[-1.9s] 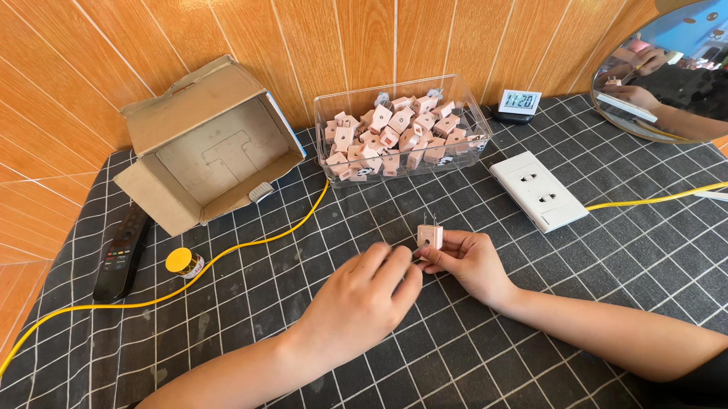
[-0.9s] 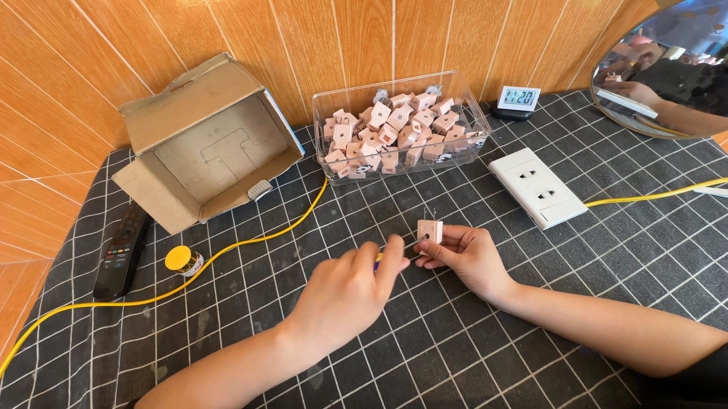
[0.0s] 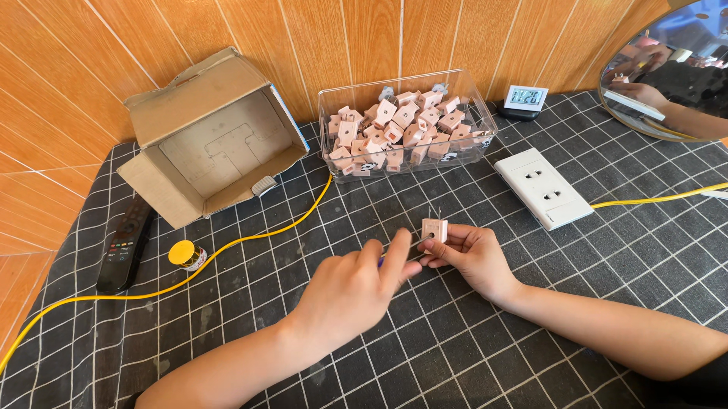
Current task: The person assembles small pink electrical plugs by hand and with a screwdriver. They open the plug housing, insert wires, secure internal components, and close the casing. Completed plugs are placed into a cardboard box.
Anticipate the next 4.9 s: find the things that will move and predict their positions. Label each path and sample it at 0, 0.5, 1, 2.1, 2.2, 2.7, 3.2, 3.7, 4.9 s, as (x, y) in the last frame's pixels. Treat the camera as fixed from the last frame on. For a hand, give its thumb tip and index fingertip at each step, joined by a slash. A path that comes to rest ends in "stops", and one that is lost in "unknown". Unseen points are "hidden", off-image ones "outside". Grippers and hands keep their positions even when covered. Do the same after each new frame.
yellow and blue screwdriver: (384, 260) (418, 255) (384, 261) (378, 227) (376, 228) (365, 234) stops
pink plug: (435, 231) (434, 231) (435, 231) (449, 216) (439, 222) (288, 157) (282, 138) stops
left hand: (418, 270)/(403, 232) (403, 261)/(424, 259) (417, 266)/(403, 237) (364, 240)/(364, 232) (382, 242)/(381, 221) (281, 162)/(274, 156) (272, 143)/(264, 138) (356, 132)/(360, 125) (351, 246)/(366, 222)
right hand: (428, 244)/(419, 234) (428, 244)/(420, 236) (429, 245)/(419, 234) (440, 224)/(437, 215) (432, 235)/(434, 226) (416, 265)/(413, 231) (414, 266)/(409, 247) (418, 268)/(413, 257) (438, 231)/(415, 223)

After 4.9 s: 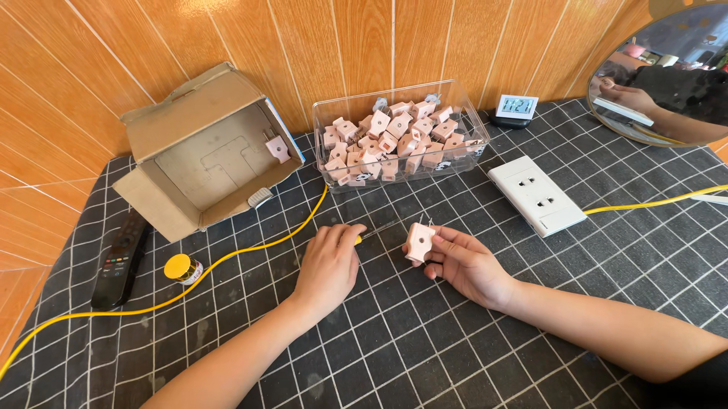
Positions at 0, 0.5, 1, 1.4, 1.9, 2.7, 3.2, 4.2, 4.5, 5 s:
yellow and blue screwdriver: (359, 239) (367, 235) (383, 256) (382, 252) (382, 251) (376, 246) (378, 248) stops
pink plug body: (420, 242) (429, 226) (431, 226) (428, 225) (437, 223) stops
left hand: (348, 253)/(362, 229) (369, 242)/(370, 225) (379, 266)/(380, 252) (377, 266)/(377, 246) (374, 259)/(383, 245) (363, 246)/(373, 237) (370, 252)/(378, 245) (377, 260)/(383, 247) (374, 258)/(383, 248) (375, 257)/(381, 241)
right hand: (433, 237)/(411, 229) (431, 240)/(428, 207) (433, 242)/(428, 212) (442, 234)/(432, 210) (440, 224)/(440, 208) (436, 228)/(441, 209) (437, 226)/(441, 207) (451, 219)/(432, 208) (449, 220)/(434, 210) (442, 227)/(441, 217)

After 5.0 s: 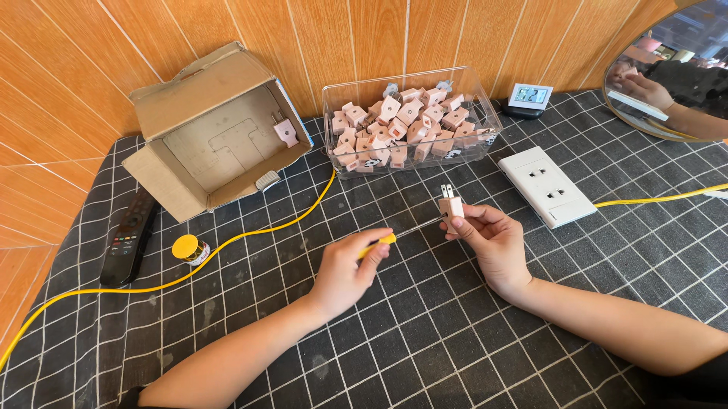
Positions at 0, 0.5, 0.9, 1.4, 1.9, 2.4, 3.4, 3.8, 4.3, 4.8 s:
left hand: (385, 245)/(391, 229) (371, 232)/(383, 225) (374, 232)/(383, 226) (369, 229)/(380, 227) (387, 245)/(382, 215) (379, 239)/(381, 214) (382, 240)/(381, 219) (379, 237)/(381, 220) (376, 232)/(383, 229) (386, 240)/(387, 228)

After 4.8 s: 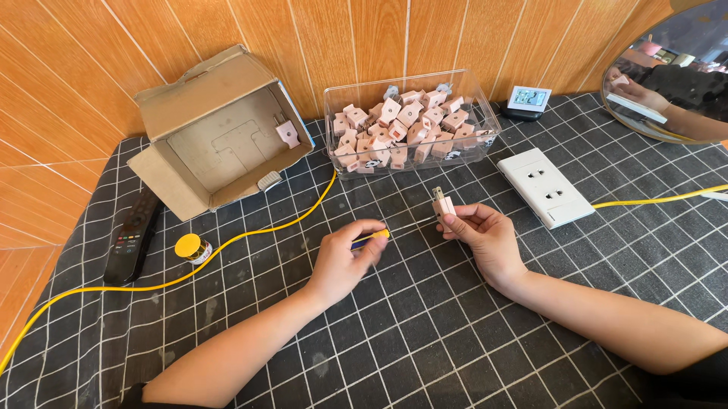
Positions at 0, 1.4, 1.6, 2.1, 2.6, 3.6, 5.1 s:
yellow and blue screwdriver: (382, 233) (376, 224) (375, 225) (375, 227) (395, 269) (397, 281) (403, 296)
pink plug body: (444, 210) (460, 189) (460, 197) (461, 207) (427, 256) (415, 262) (475, 180)
pink plug cover half: hidden hidden hidden hidden hidden (406, 265) (420, 285)
left hand: (385, 239)/(386, 227) (374, 230)/(376, 215) (377, 234)/(380, 214) (377, 235)/(381, 217) (398, 272)/(409, 257) (405, 287)/(408, 246) (410, 302)/(423, 272)
right hand: (442, 214)/(445, 210) (458, 197)/(459, 177) (458, 203)/(449, 193) (464, 197)/(444, 198) (429, 251)/(411, 244) (424, 262)/(404, 249) (479, 171)/(473, 160)

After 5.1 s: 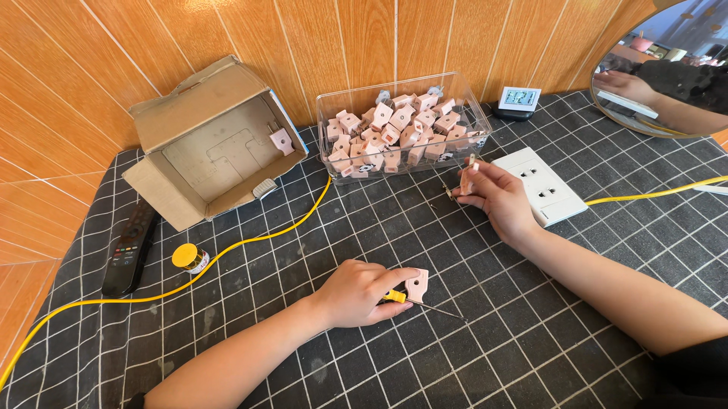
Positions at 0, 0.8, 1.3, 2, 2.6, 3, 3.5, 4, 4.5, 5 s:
yellow and blue screwdriver: (399, 297) (399, 297) (398, 296) (399, 298) (398, 298) (399, 298) (398, 297) (397, 297) (398, 297) (400, 281)
pink plug body: (469, 180) (455, 192) (478, 177) (464, 189) stops
small metal plug prong: (449, 194) (449, 194) (449, 194) (449, 194) (442, 198) (442, 202) (435, 207) (429, 212) hidden hidden
left hand: (407, 303)/(419, 272) (407, 304)/(414, 280) (407, 303)/(413, 283) (406, 304)/(411, 286) (406, 305)/(410, 287) (406, 305)/(410, 287) (406, 303)/(409, 287) (406, 304)/(409, 287) (406, 304)/(409, 288) (402, 288)/(397, 270)
right hand: (471, 171)/(466, 160) (453, 193)/(448, 177) (477, 178)/(484, 157) (476, 190)/(470, 173) (452, 211)/(448, 207) (449, 216)/(443, 211) (450, 215)/(442, 210) (441, 219)/(435, 216) (429, 229)/(430, 232) (433, 224)/(430, 227)

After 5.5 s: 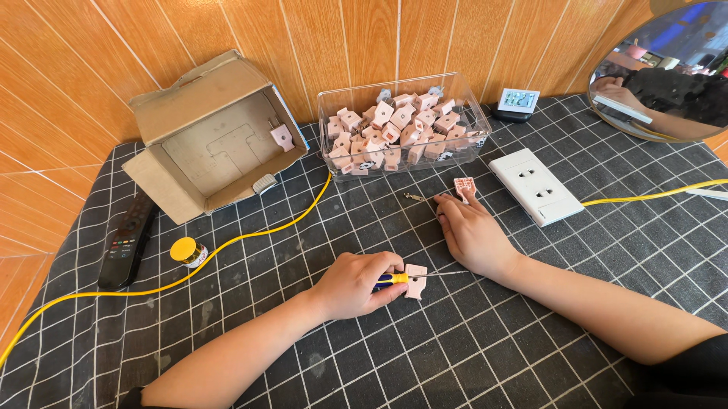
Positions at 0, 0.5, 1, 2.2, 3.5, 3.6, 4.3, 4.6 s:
yellow and blue screwdriver: (402, 277) (387, 249) (381, 232) (381, 236) (378, 231) stops
small metal plug prong: hidden (433, 206) (435, 214) (441, 209) (439, 212) (438, 213) (431, 225) (429, 228)
left hand: (404, 283)/(401, 266) (392, 256)/(382, 244) (380, 236)/(384, 224) (374, 235)/(383, 233) (376, 235)/(381, 218) (378, 232)/(382, 223) (366, 224)/(368, 220) (368, 227)/(372, 223)
right hand: (441, 217)/(440, 217) (441, 219)/(438, 216) (433, 217)/(425, 214) (440, 210)/(435, 205) (440, 210)/(435, 204) (439, 211)/(434, 205) (432, 231)/(427, 224) (414, 247)/(416, 206)

